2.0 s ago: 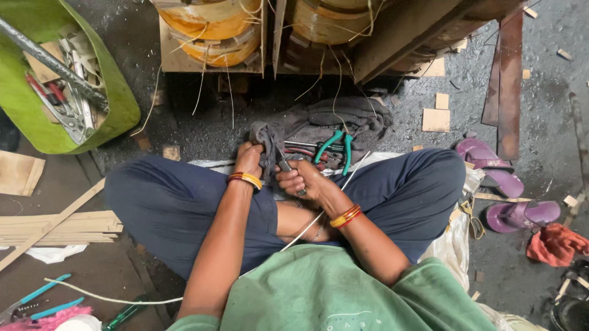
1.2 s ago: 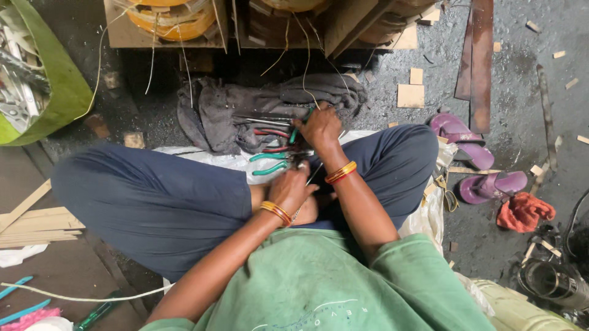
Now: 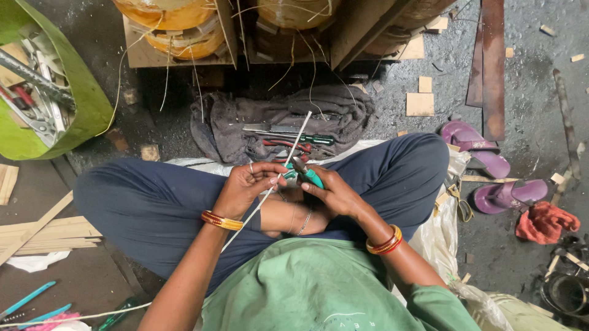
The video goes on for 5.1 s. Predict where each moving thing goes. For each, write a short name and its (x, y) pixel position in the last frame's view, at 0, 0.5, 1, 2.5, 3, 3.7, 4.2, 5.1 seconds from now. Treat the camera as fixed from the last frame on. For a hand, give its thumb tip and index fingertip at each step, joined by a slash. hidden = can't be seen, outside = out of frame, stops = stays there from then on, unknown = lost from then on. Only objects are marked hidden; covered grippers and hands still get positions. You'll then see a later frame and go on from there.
green-handled cutting pliers: (307, 175) (302, 173) (304, 171) (281, 189) (274, 187) (289, 177) stops
long white insulation sleeving: (228, 242) (228, 251) (230, 252) (235, 238) (236, 236) (246, 246) (197, 288) (197, 288)
short white sleeve piece: hidden hidden hidden hidden hidden (282, 118) (198, 63) (222, 137)
left hand: (276, 179)/(284, 171) (278, 167)/(286, 155) (279, 171)/(291, 154) (268, 150)/(273, 122) (267, 148)/(270, 118) (271, 154)/(279, 140) (140, 107)/(145, 95) (205, 65)/(210, 66)
right hand: (302, 187)/(299, 170) (298, 185)/(301, 173) (297, 183)/(296, 163) (278, 199)/(280, 186) (271, 196)/(270, 183) (281, 145)/(279, 132) (200, 72)/(199, 67) (217, 127)/(214, 116)

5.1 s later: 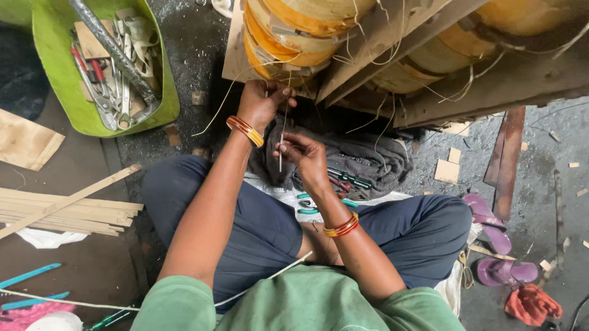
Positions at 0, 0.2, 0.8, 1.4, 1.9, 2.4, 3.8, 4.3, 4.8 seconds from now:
short white sleeve piece: (281, 156) (279, 157) (280, 157) (286, 127) (284, 122) (285, 113) (287, 79) stops
short white sleeve piece: hidden hidden hidden (263, 133) (262, 129) (259, 125) (255, 142) (274, 157) (292, 170)
left hand: (289, 90)/(292, 92) (289, 90)/(291, 90) (289, 90)/(291, 90) (293, 92)/(288, 97) (293, 90)/(286, 92) (285, 88)/(283, 90) (255, 78)/(276, 97) (265, 86)/(275, 86) (298, 83)/(299, 85)
right hand: (282, 147)/(280, 135) (280, 149)/(278, 138) (282, 148)/(280, 139) (290, 112)/(288, 107) (283, 111)/(281, 111) (286, 112)/(280, 116) (284, 123)/(280, 118) (315, 118)/(317, 116) (293, 152)/(293, 155)

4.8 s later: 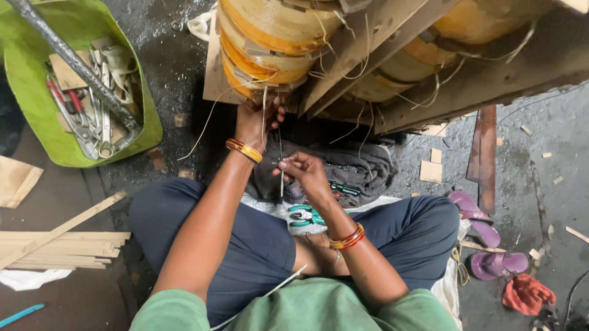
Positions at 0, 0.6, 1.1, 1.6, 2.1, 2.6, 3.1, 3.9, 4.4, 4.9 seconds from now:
short white sleeve piece: (282, 182) (288, 178) (288, 180) (289, 180) (283, 136) (283, 126) (281, 114) (276, 92) hidden hidden
left hand: (279, 97)/(281, 99) (278, 95)/(280, 97) (278, 94)/(280, 97) (278, 95)/(280, 97) (271, 96)/(280, 95) (279, 102)/(273, 97) (280, 111)/(286, 109) (277, 98)/(280, 95) (287, 111)/(277, 107) (298, 111)/(287, 105)
right hand: (282, 164)/(282, 167) (285, 166)/(284, 161) (282, 167)/(282, 161) (283, 166)/(284, 160) (282, 121)/(283, 114) (279, 142)/(275, 142) (285, 146)/(276, 148) (274, 149)/(266, 151) (294, 125)/(284, 124) (272, 127)/(267, 124)

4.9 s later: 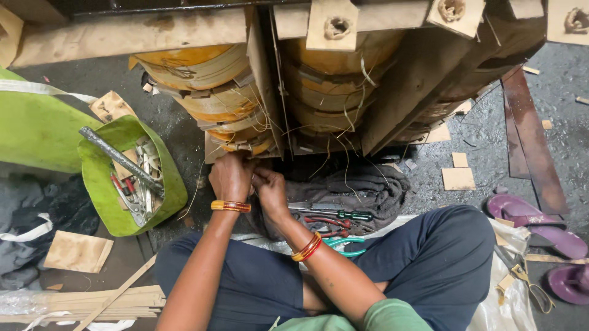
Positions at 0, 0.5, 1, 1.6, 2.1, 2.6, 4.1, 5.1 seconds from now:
left hand: (255, 159)/(248, 156) (241, 152)/(241, 150) (240, 161)/(233, 160) (221, 167)/(227, 161) (232, 161)/(235, 159) (235, 156)/(243, 150) (241, 155)/(244, 152) (238, 152)/(244, 152)
right hand: (250, 176)/(246, 174) (244, 174)/(239, 176) (250, 166)/(245, 165) (248, 163)/(247, 160) (246, 165)/(243, 161) (247, 161)/(241, 162) (248, 169)/(249, 160) (253, 168)/(248, 169)

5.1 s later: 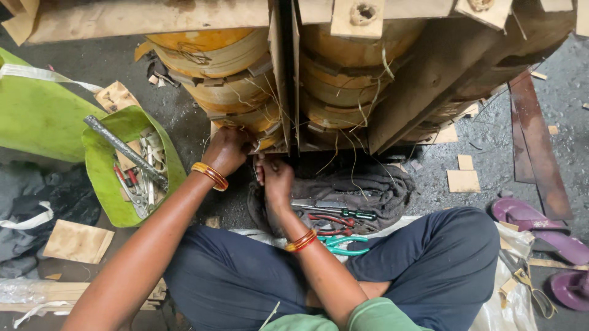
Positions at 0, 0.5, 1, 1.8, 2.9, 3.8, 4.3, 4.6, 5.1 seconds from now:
green-handled cutting pliers: (344, 245) (344, 245) (344, 245) (344, 245) (344, 245) (344, 245) (344, 245) (321, 242) (306, 218)
left hand: (248, 142)/(254, 143) (250, 140)/(254, 140) (248, 141)/(252, 139) (245, 140)/(252, 139) (248, 140)/(253, 139) (249, 140)/(254, 138) (255, 150)/(260, 147) (240, 146)/(246, 137) (244, 158)/(254, 153)
right hand: (262, 159)/(258, 160) (257, 157)/(255, 157) (261, 150)/(257, 154) (254, 159)/(256, 153) (258, 155)/(262, 148) (259, 160)/(267, 153) (270, 172)/(266, 172) (339, 253)/(334, 224) (323, 224)/(330, 215)

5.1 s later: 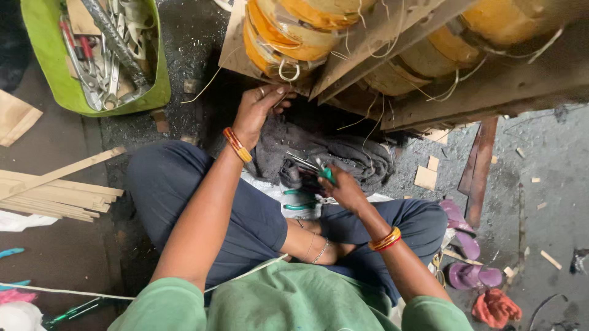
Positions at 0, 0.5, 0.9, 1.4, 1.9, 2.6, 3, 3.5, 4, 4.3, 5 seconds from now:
green-handled cutting pliers: (326, 174) (306, 101) (302, 98) (304, 102) (307, 186) (328, 182) (293, 197) (285, 200) stops
small dark-handled knife: (325, 162) (325, 162) (325, 162) (325, 162) (325, 162) (325, 162) (325, 162) (322, 175) (348, 158) (328, 98) (305, 73)
thin coil lead wire: hidden hidden hidden hidden hidden hidden hidden (349, 56) (315, 52) (303, 59) (293, 63)
left hand: (279, 91)/(288, 89) (289, 92)/(290, 87) (289, 91)/(288, 84) (285, 94)/(286, 85) (278, 90)/(282, 80) (283, 80)/(284, 76) (257, 117)/(264, 99) (276, 59)/(277, 51) (294, 74)/(301, 61) (275, 106)/(282, 107) (256, 121)/(258, 137)
right hand: (321, 181)/(325, 174) (332, 116)/(326, 102) (329, 111)/(322, 91) (318, 112)/(324, 107) (305, 195)/(310, 190) (321, 192)/(327, 183) (313, 195)/(315, 184) (318, 175)/(320, 167) (336, 172)/(342, 169) (329, 116)/(333, 103) (319, 85)/(317, 84)

